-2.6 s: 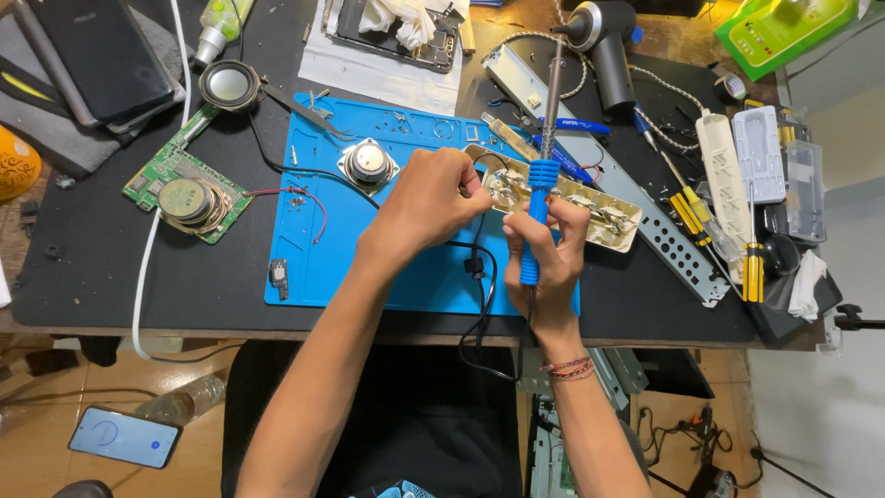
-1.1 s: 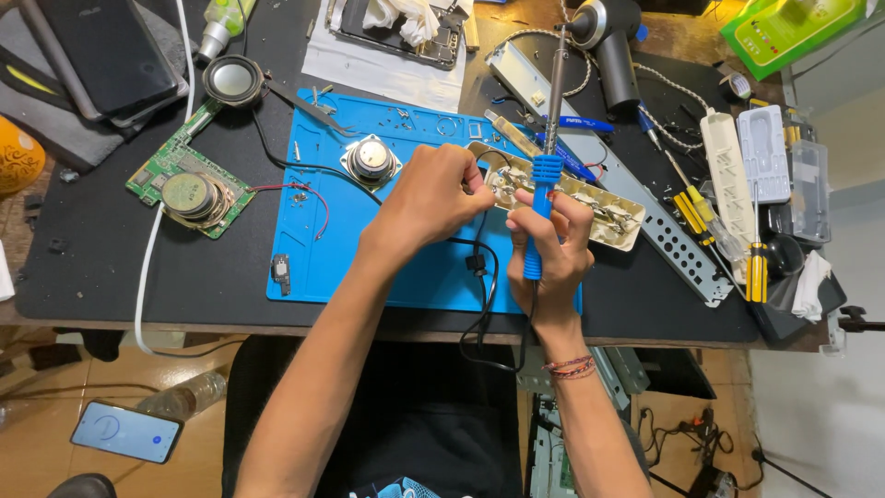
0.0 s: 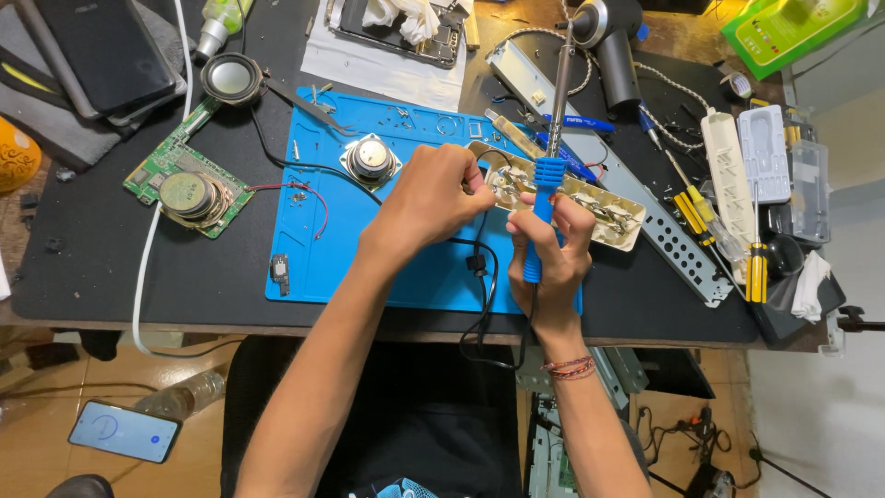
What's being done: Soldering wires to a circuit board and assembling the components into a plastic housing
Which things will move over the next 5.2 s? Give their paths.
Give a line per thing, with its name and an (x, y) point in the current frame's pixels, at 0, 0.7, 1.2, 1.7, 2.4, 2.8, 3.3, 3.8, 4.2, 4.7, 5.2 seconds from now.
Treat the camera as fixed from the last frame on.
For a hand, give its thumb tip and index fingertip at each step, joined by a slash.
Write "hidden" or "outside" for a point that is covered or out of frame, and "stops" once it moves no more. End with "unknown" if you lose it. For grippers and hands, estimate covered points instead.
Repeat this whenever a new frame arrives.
left hand: (480, 191)/(476, 202) (481, 192)/(477, 202) (481, 191)/(475, 202) (482, 191)/(476, 200) (481, 191)/(475, 201) (481, 190)/(475, 200) (480, 192)/(475, 202) (484, 190)/(474, 192) (486, 213)/(476, 200) (479, 207)/(480, 199) (471, 201)/(478, 200)

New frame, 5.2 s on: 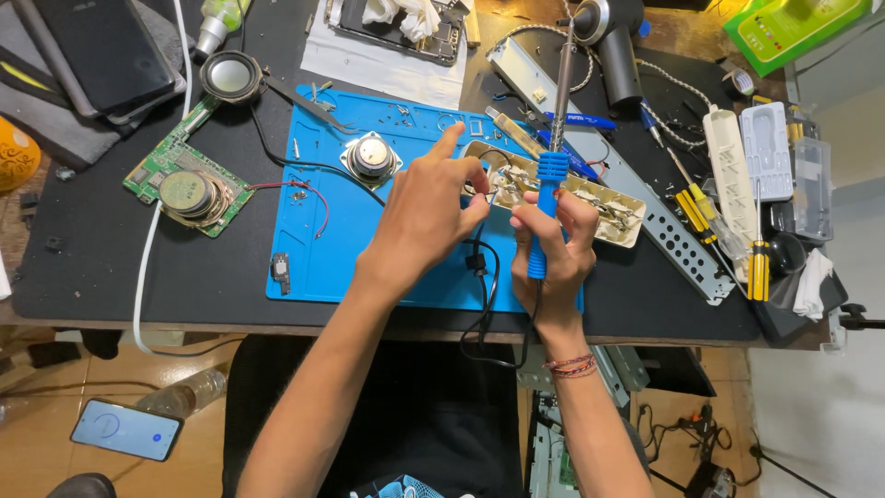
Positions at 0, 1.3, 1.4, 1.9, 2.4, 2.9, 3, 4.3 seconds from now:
blue-handled soldering iron: (553, 165) (552, 165) (552, 165) (552, 164) (552, 164) (583, 173) (624, 181) (259, 244)
left hand: (472, 201)/(479, 199) (470, 192)/(468, 199) (471, 192)/(469, 198) (471, 191)/(470, 195) (472, 190)/(471, 192) (430, 208)/(446, 193) (437, 248)/(458, 209) outside
right hand: (514, 217)/(512, 208) (516, 217)/(511, 206) (515, 218)/(512, 206) (516, 216)/(510, 207) (516, 217)/(510, 205) (540, 233)/(535, 219) (562, 247)/(558, 231) (285, 353)/(205, 290)

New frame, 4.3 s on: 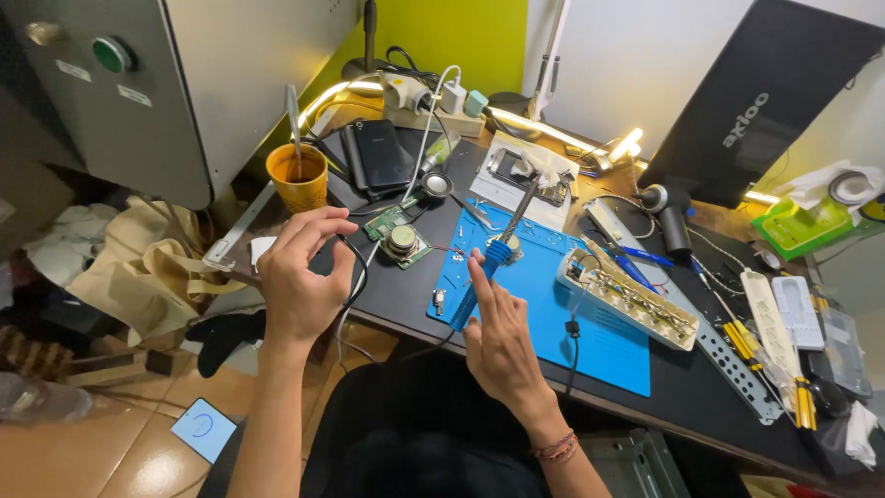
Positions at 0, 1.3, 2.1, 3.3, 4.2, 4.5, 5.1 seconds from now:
blue-handled soldering iron: (499, 250) (395, 152) (414, 130) (409, 171) (836, 235) outside (791, 362)
left hand: (341, 242)/(355, 231) (398, 194)/(403, 202) (415, 166)/(420, 169) (415, 234)/(422, 235) (857, 407)/(850, 379) outside (811, 428)/(803, 424)
right hand: (479, 322)/(472, 264) (444, 131)/(442, 104) (440, 113)/(424, 100) (496, 152)/(482, 127) (872, 345)/(844, 314) outside outside/(884, 466)

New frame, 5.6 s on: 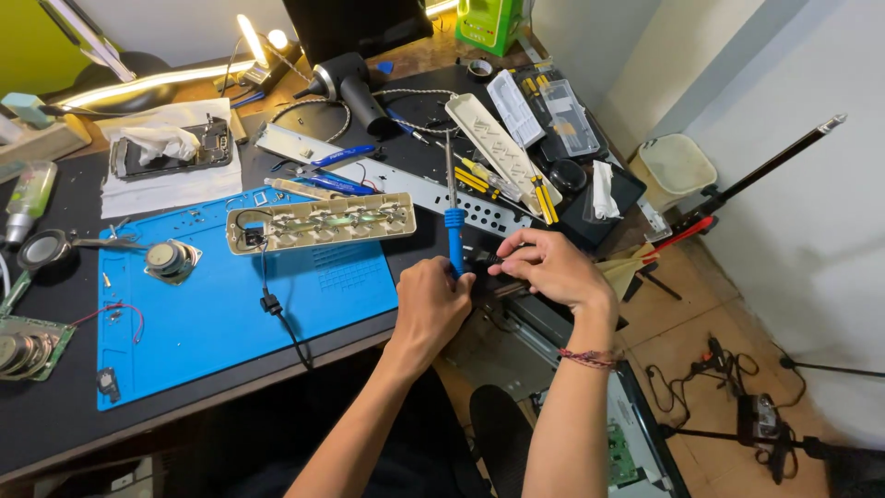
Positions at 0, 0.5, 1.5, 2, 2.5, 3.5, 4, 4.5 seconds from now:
blue-handled soldering iron: (454, 219) (448, 227) (432, 229) stops
open cream power strip housing with wiring: (321, 223) (321, 223) (321, 223) (321, 223) (319, 225) (297, 236) (294, 236) (285, 238)
left hand: (470, 279)/(453, 288) (454, 278)/(436, 281) (304, 262)/(297, 257) (185, 275)/(182, 241) (212, 287)/(196, 258) (211, 282)/(209, 246) (203, 278)/(205, 248) (191, 279)/(191, 251)
right hand: (503, 267)/(498, 257) (499, 273)/(498, 250) (381, 249)/(374, 219) (292, 253)/(256, 206) (282, 253)/(238, 210) (257, 266)/(200, 223) (252, 269)/(201, 226) (242, 273)/(197, 233)

